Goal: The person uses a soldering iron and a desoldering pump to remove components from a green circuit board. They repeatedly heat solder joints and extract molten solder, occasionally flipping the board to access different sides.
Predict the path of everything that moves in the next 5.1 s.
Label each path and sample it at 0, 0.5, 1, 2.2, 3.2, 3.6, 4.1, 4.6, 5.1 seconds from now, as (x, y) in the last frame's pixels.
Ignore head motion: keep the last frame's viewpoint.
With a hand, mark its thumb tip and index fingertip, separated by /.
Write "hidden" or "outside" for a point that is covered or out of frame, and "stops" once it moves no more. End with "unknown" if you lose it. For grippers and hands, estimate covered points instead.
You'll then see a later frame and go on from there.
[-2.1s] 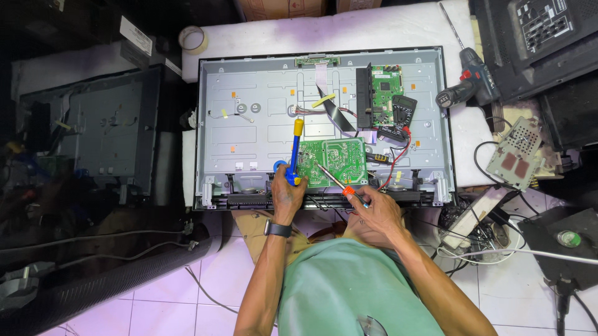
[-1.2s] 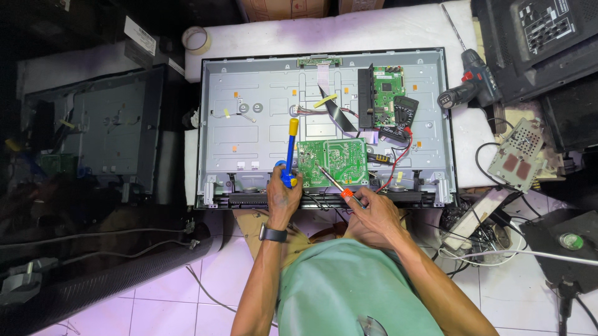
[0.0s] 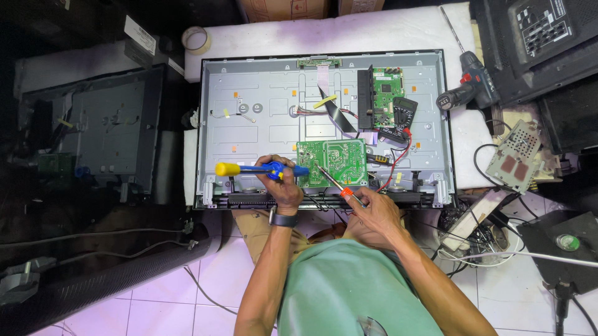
orange soldering iron: (347, 193) (346, 194) (338, 201) (327, 205) stops
right hand: (348, 198)/(354, 199) (348, 199)/(354, 200) (340, 208)/(346, 209) (328, 212)/(334, 217) stops

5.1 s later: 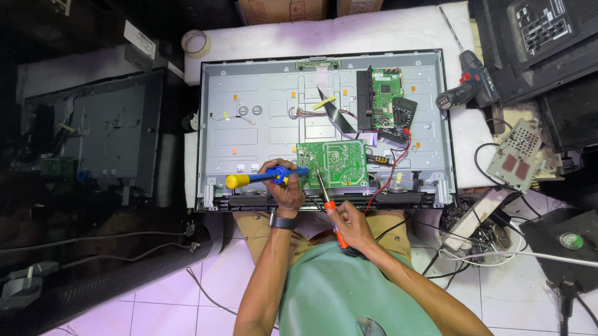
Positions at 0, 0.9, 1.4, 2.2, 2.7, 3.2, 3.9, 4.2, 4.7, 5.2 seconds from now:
orange soldering iron: (330, 205) (336, 203) (344, 199) (348, 194) (332, 204) stops
blue and yellow desoldering pump: (278, 175) (280, 174) (279, 175) (280, 174) (281, 175) (279, 175) (279, 174) (280, 174) (280, 173) (286, 165)
left hand: (294, 174)/(276, 163) (297, 174)/(278, 163) (295, 174)/(277, 163) (297, 175)/(279, 163) (298, 174)/(280, 162) (297, 174)/(278, 163) (295, 174)/(277, 163) (296, 174)/(277, 163) (297, 174)/(279, 162) (302, 166)/(284, 154)
right hand: (332, 212)/(336, 217) (336, 211)/(345, 212) (344, 208)/(354, 206) (350, 202)/(357, 199) (333, 210)/(339, 216) (330, 210)/(335, 218) (330, 211)/(335, 219) (334, 210)/(342, 215) (336, 210)/(344, 212) (331, 212)/(340, 215)

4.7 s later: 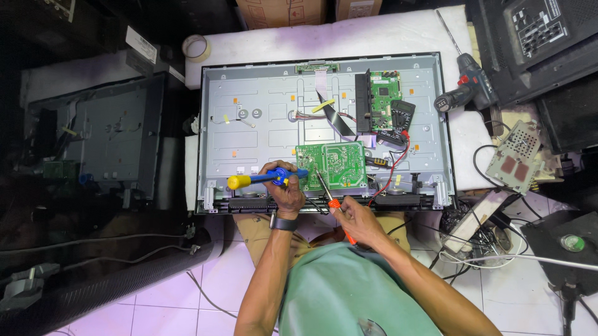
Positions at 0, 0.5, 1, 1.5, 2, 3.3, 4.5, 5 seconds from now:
orange soldering iron: (334, 204) (330, 207) (331, 206) (344, 207) (356, 208) (343, 217) (341, 199) (359, 185)
blue and yellow desoldering pump: (278, 175) (284, 168) (287, 166) (314, 175) (288, 210) (317, 267) (242, 186) (287, 181)
left hand: (296, 176)/(278, 164) (301, 168)/(283, 157) (304, 166)/(286, 155) (333, 177)/(316, 165) (311, 212)/(288, 197) (330, 251)/(338, 241) (246, 169)/(244, 172) (305, 179)/(295, 172)
right hand: (335, 213)/(343, 214) (330, 214)/(339, 217) (331, 213)/(339, 218) (346, 216)/(352, 221) (357, 217)/(360, 221) (335, 236)/(317, 244) (323, 223)/(334, 219) (342, 205)/(351, 200)

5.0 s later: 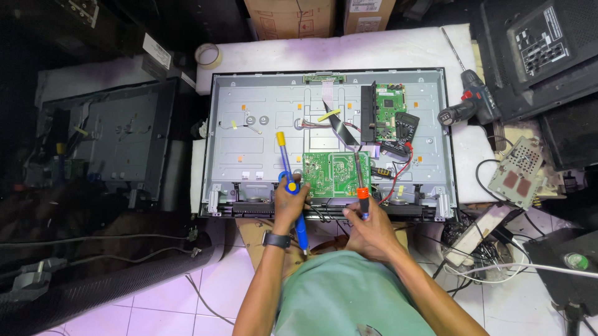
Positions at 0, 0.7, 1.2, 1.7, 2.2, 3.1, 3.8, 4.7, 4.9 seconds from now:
orange soldering iron: (363, 193) (350, 206) (352, 203) (349, 203) stops
blue and yellow desoldering pump: (292, 187) (295, 183) (280, 182) (272, 175) (283, 175) stops
left hand: (310, 185)/(300, 178) (313, 184)/(300, 173) (289, 171)/(289, 169) (284, 165)/(272, 164) (297, 168)/(283, 166) stops
right hand: (345, 213)/(354, 207) (353, 211)/(354, 219) (357, 208)/(357, 211) (351, 207)/(354, 218) (347, 210)/(352, 221) (349, 207)/(354, 215) (350, 206)/(355, 216) stops

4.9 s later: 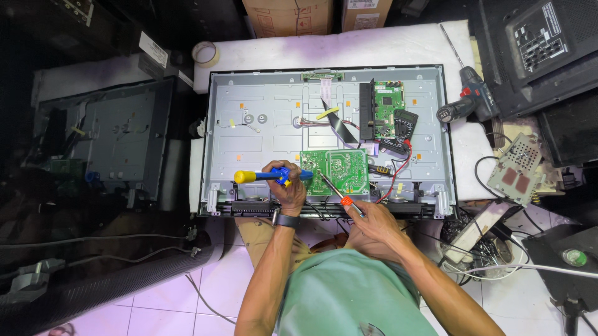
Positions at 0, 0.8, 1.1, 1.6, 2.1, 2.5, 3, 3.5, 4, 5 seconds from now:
orange soldering iron: (346, 202) (345, 203) (348, 200) (358, 186) (348, 200) (344, 204) (346, 202) (347, 202) (358, 202) (366, 198)
blue and yellow desoldering pump: (279, 175) (279, 174) (279, 174) (281, 175) (281, 175) (280, 175) (281, 172) (286, 166) (318, 162) (298, 188)
left hand: (294, 167)/(281, 164) (293, 168)/(280, 164) (293, 169)/(281, 164) (294, 169)/(281, 164) (295, 169)/(282, 164) (294, 168)/(281, 164) (296, 165)/(281, 163) (302, 166)/(285, 156) (339, 166)/(324, 153) (312, 190)/(298, 179)
right hand: (348, 208)/(356, 219) (346, 209)/(349, 216) (349, 207)/(352, 213) (364, 193)/(363, 187) (349, 208)/(351, 213) (346, 211)/(350, 220) (347, 210)/(351, 218) (348, 209)/(353, 219) (359, 210)/(362, 217) (361, 208)/(364, 208)

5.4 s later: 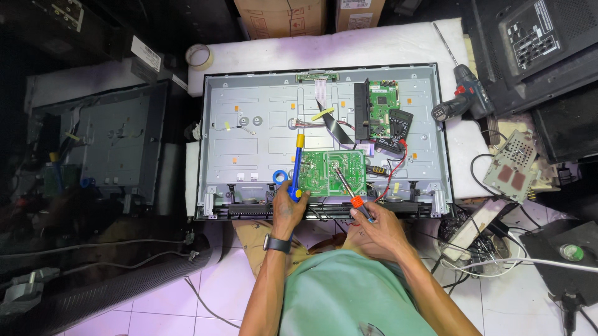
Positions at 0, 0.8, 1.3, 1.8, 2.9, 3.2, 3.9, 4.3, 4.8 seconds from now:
orange soldering iron: (357, 202) (383, 196) (383, 200) (369, 202) (374, 177) (401, 181) (424, 199) (425, 196) (434, 191)
blue and yellow desoldering pump: (294, 191) (324, 247) (330, 249) (332, 255) (293, 177) (284, 182) (285, 180) (283, 182) (277, 201)
green and yellow circuit board: (333, 174) (333, 174) (333, 174) (333, 174) (332, 177) (335, 176) (338, 174) (338, 174) (343, 188)
left hand: (308, 193)/(294, 182) (313, 249)/(319, 247) (318, 238)/(324, 240) (343, 243)/(351, 240) (308, 180)/(297, 173) (304, 183)/(294, 170) (311, 179)/(291, 168) (310, 179)/(288, 166) (306, 189)/(292, 189)
right hand: (352, 212)/(358, 217) (384, 204)/(382, 218) (385, 203)/(377, 225) (349, 209)/(354, 226) (355, 198)/(370, 189) (375, 197)/(389, 194) (384, 201)/(401, 211) (385, 199)/(403, 208) (391, 193)/(406, 202)

